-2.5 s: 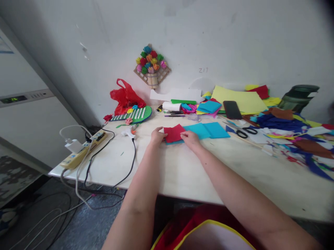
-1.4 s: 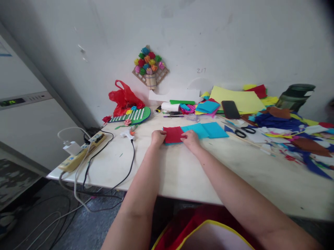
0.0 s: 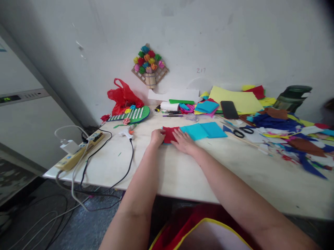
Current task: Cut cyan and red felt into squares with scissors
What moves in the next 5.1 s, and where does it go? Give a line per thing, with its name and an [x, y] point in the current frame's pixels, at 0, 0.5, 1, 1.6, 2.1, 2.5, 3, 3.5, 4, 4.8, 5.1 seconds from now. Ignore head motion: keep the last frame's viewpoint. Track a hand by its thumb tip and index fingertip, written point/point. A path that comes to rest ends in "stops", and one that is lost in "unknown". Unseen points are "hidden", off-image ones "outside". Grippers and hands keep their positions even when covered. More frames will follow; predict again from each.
left hand: [165, 136]/[166, 132] [163, 135]/[158, 129] [165, 132]/[160, 133] [167, 134]/[164, 138] unknown

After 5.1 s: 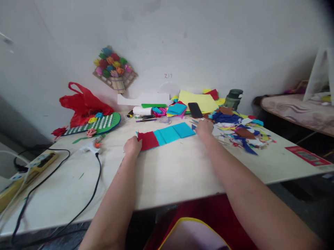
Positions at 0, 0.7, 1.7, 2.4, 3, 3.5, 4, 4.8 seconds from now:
red felt piece: [148, 140] [149, 140] [142, 137] stops
black-handled scissors: [199, 123] [202, 121] [146, 136] [139, 135] [153, 132] [162, 133] [169, 128] [170, 127]
right hand: [198, 126]/[199, 124] [205, 123]/[202, 118] [154, 138]/[152, 138] [154, 137]/[151, 131] [156, 136]/[153, 129] [159, 135]/[162, 135] [168, 131]/[170, 131] [168, 129]/[171, 129]

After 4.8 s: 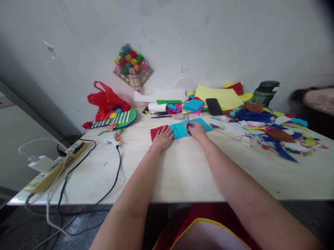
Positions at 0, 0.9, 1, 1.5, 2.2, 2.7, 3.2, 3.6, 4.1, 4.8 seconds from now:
black-handled scissors: [188, 124] [186, 130] [184, 131] [187, 133] [194, 140] [188, 141] [189, 141] [188, 142] [192, 140] [192, 127]
right hand: [184, 126]/[187, 126] [180, 130]/[184, 134] [178, 130]/[183, 134] [181, 129]/[185, 135] [186, 138]/[194, 146] [178, 137]/[187, 145] [179, 140]/[188, 144] [179, 143]/[189, 146] [185, 142]/[193, 145] [191, 131]/[194, 130]

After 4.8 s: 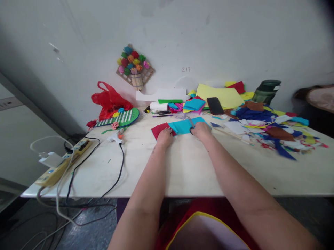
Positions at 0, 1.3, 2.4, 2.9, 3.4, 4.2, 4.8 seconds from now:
cyan felt strip: [183, 127] [183, 127] [184, 122] [183, 123] [181, 127] [179, 121] [179, 121]
right hand: [191, 129]/[194, 129] [175, 134]/[174, 127] [173, 130]/[172, 125] [172, 127]/[171, 124] [173, 124]/[173, 122] [173, 120]/[173, 119] [174, 128]/[174, 121]

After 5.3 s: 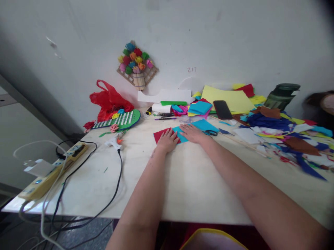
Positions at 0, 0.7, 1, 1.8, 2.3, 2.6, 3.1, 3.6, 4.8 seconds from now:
red felt piece: [162, 133] [162, 133] [162, 133] [162, 133] [164, 137] [164, 137] [169, 134] [172, 134] [172, 136]
cyan felt strip: [188, 130] [188, 130] [188, 130] [188, 130] [193, 133] [193, 133] stops
left hand: [178, 138]/[176, 132] [177, 137]/[173, 128] [170, 137]/[168, 125] [155, 129]/[154, 124] [156, 135]/[157, 139] [160, 138]/[158, 141] [165, 135]/[166, 137] [164, 133]/[167, 136] [165, 138]/[165, 136]
right hand: [180, 133]/[178, 127] [177, 128]/[174, 120] [173, 138]/[168, 131] [162, 145]/[163, 138] unknown

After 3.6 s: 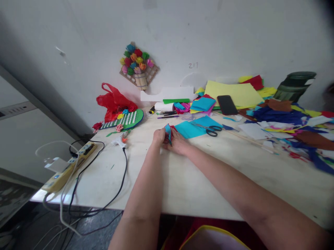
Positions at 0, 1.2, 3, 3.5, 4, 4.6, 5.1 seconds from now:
black-handled scissors: [208, 128] [208, 128] [208, 128] [208, 128] [208, 128] [207, 128] [199, 122]
right hand: [162, 145]/[169, 130] [164, 146]/[171, 127] [169, 140]/[170, 131] [173, 137]/[170, 136] [171, 136]/[171, 135] [209, 129]/[209, 126] [204, 126]/[202, 125]

